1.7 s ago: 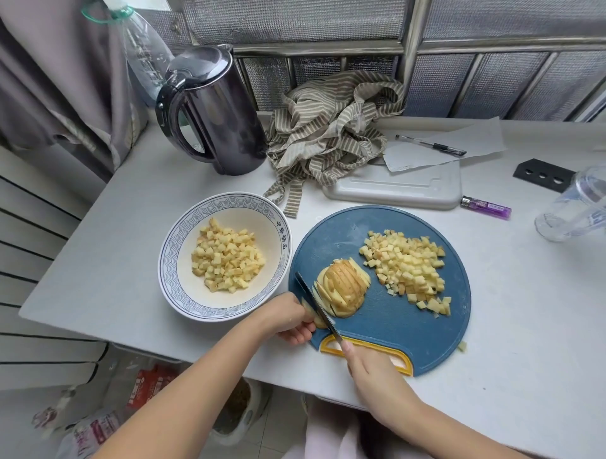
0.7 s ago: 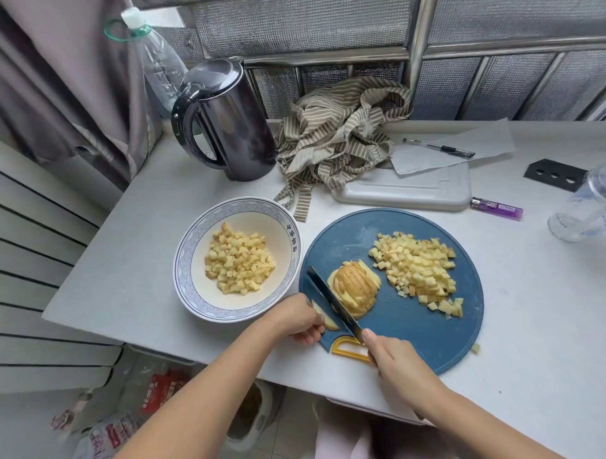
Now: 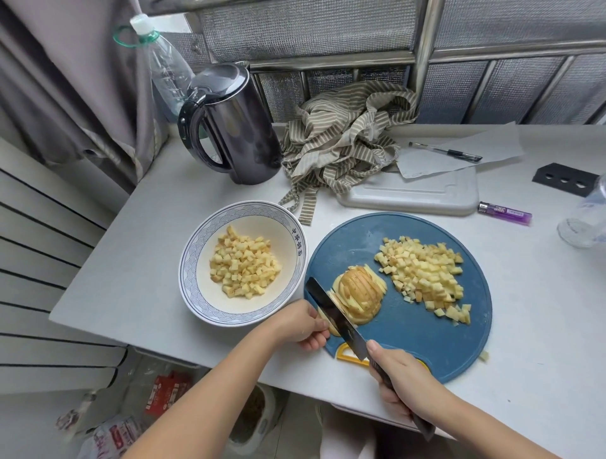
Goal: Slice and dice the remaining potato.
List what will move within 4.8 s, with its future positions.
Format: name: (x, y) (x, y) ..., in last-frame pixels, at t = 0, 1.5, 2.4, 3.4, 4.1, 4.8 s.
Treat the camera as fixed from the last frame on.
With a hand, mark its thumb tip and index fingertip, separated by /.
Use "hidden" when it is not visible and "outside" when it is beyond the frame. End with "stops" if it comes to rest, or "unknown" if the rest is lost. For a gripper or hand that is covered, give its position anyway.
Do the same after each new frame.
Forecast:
black kitchen knife: (348, 332) (341, 325) (427, 289) (470, 291) (418, 302) (392, 294)
left hand: (326, 322)/(325, 337) (320, 329)/(332, 341) (338, 285)/(311, 301) (375, 287)/(326, 281) (365, 309)/(364, 261) (329, 314)/(309, 291)
right hand: (366, 342)/(382, 379) (356, 331)/(364, 374) (433, 281)/(437, 324) (479, 287)/(489, 329) (431, 315)/(445, 354) (405, 307)/(419, 342)

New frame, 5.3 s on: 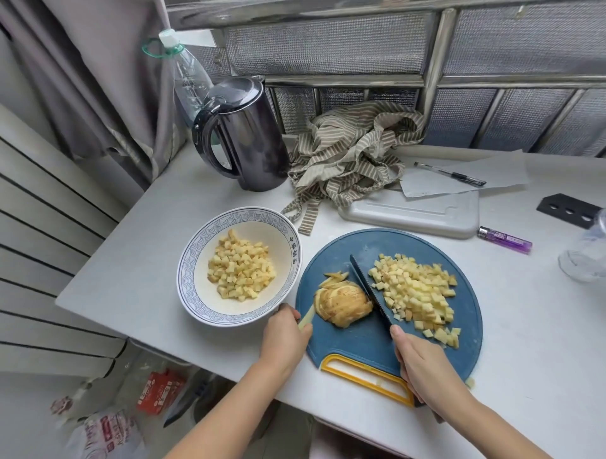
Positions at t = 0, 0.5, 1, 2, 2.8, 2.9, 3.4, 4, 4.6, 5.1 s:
black kitchen knife: (381, 311) (381, 312) (383, 311) (374, 303) (369, 301) (370, 304) (371, 304) (365, 294) (374, 293) (364, 297)
thin potato strip: (307, 317) (306, 316) (313, 300) hidden hidden hidden hidden hidden hidden hidden
left hand: (306, 323)/(298, 317) (299, 327)/(298, 323) (304, 310)/(304, 312) (364, 319)/(338, 267) (362, 308)/(341, 276) (362, 309)/(342, 275) (358, 312)/(341, 281) stops
right hand: (392, 324)/(405, 362) (393, 326)/(405, 362) (394, 325)/(407, 360) (388, 320)/(401, 357) (388, 326)/(399, 363) (388, 328)/(399, 366) (387, 322)/(401, 359) (377, 310)/(392, 344) (385, 303)/(391, 335) (381, 320)/(395, 357)

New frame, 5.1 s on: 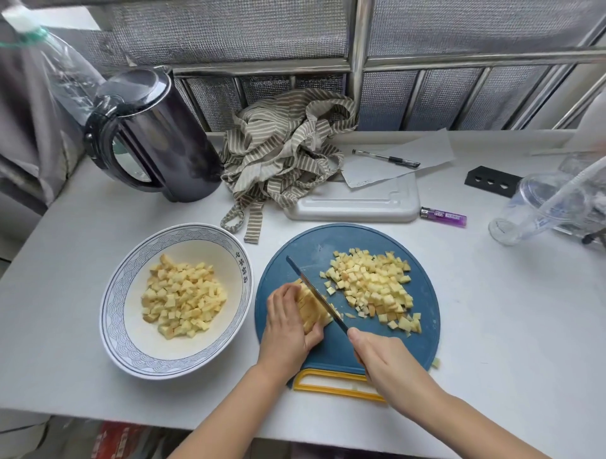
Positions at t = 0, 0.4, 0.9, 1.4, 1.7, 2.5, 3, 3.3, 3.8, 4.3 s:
black kitchen knife: (328, 307) (328, 311) (322, 306) (311, 299) (316, 296) (390, 291) (399, 304) (385, 309) (378, 311) (322, 317)
sliced potato: (312, 307) (310, 307) (310, 308) (310, 307) (308, 305) (288, 307) (290, 308) (301, 309) (307, 310) (307, 313)
left hand: (321, 318)/(298, 288) (320, 319)/(297, 289) (320, 319)/(295, 287) (321, 318)/(297, 288) (321, 318)/(298, 288) (346, 334)/(338, 332) (337, 350)/(332, 349) (312, 346)/(307, 343) (329, 336)/(322, 314) (325, 335)/(282, 291)
right hand: (348, 329)/(368, 364) (345, 332)/(363, 369) (339, 324)/(360, 360) (328, 317)/(341, 351) (331, 307)/(339, 342) (401, 287)/(408, 329) (408, 300)/(418, 342) (393, 304)/(403, 347) (387, 309)/(393, 349) (344, 344)/(358, 380)

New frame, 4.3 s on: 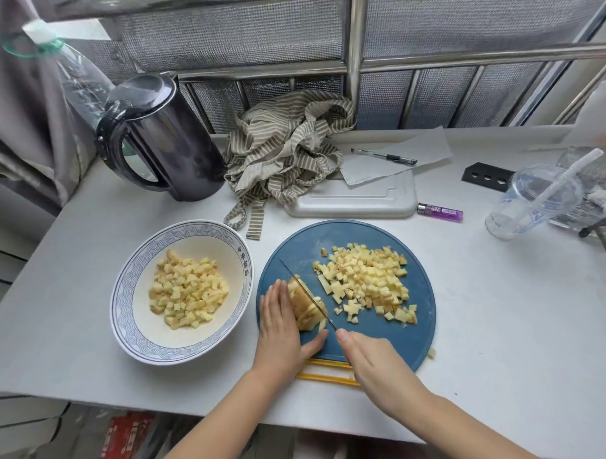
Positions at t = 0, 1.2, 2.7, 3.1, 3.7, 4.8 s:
black kitchen knife: (318, 307) (308, 297) (308, 294) (330, 297) (311, 312) (305, 302)
left hand: (323, 326)/(282, 285) (314, 308)/(284, 291) (318, 324)/(290, 292) stops
right hand: (338, 331)/(353, 366) (326, 315)/(340, 353) (324, 309)/(336, 343) (347, 308)/(360, 344) (330, 328)/(347, 366) (322, 316)/(340, 348)

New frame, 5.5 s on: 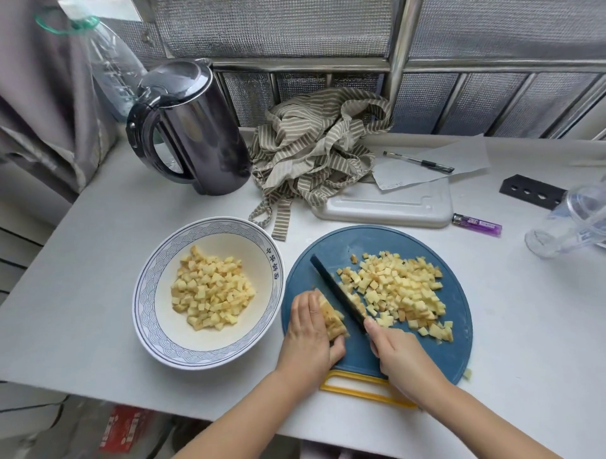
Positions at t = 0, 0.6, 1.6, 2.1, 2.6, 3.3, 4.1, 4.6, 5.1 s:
black kitchen knife: (347, 305) (367, 309) (344, 327) (340, 320) (338, 319) (334, 321) (331, 315) (351, 307) (351, 307)
left hand: (342, 334)/(313, 296) (340, 336)/(310, 288) (337, 338)/(309, 296) (337, 338)/(308, 299) (336, 338)/(309, 301) (330, 339)/(308, 303) (331, 342)/(309, 303) (333, 338)/(309, 298) (339, 340)/(312, 276)
right hand: (366, 317)/(381, 353) (382, 327)/(391, 370) (364, 353)/(376, 392) (358, 336)/(372, 379) (357, 339)/(370, 382) (351, 344)/(361, 383) (346, 335)/(356, 373) (364, 320)/(370, 358) (365, 320)/(368, 360)

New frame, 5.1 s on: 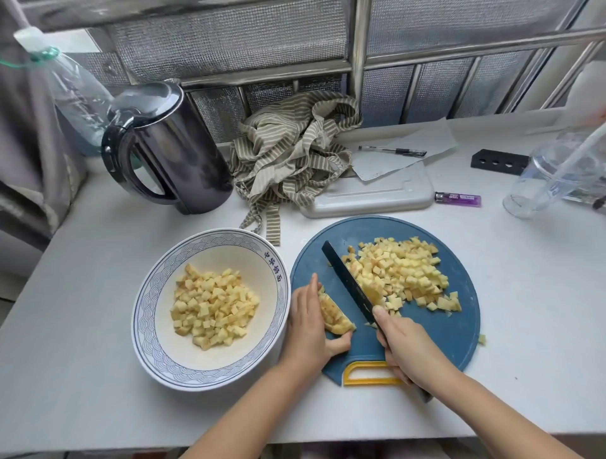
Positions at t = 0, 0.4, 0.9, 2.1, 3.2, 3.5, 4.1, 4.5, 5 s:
black kitchen knife: (359, 295) (350, 297) (339, 306) (342, 316) (337, 310) (337, 307) (330, 306) (333, 306) (341, 304)
left hand: (353, 331)/(314, 274) (347, 335)/(308, 279) (344, 337)/(304, 284) (339, 317)/(309, 296) (338, 319)/(313, 299) (337, 321)/(313, 300) (337, 320)/(311, 301) (337, 321)/(310, 301) (358, 338)/(312, 292)
right hand: (375, 305)/(386, 343) (366, 310)/(384, 347) (358, 317)/(379, 352) (366, 335)/(391, 371) (357, 323)/(383, 360) (355, 320)/(380, 358) (350, 315)/(378, 353) (351, 321)/(365, 356) (359, 306)/(378, 341)

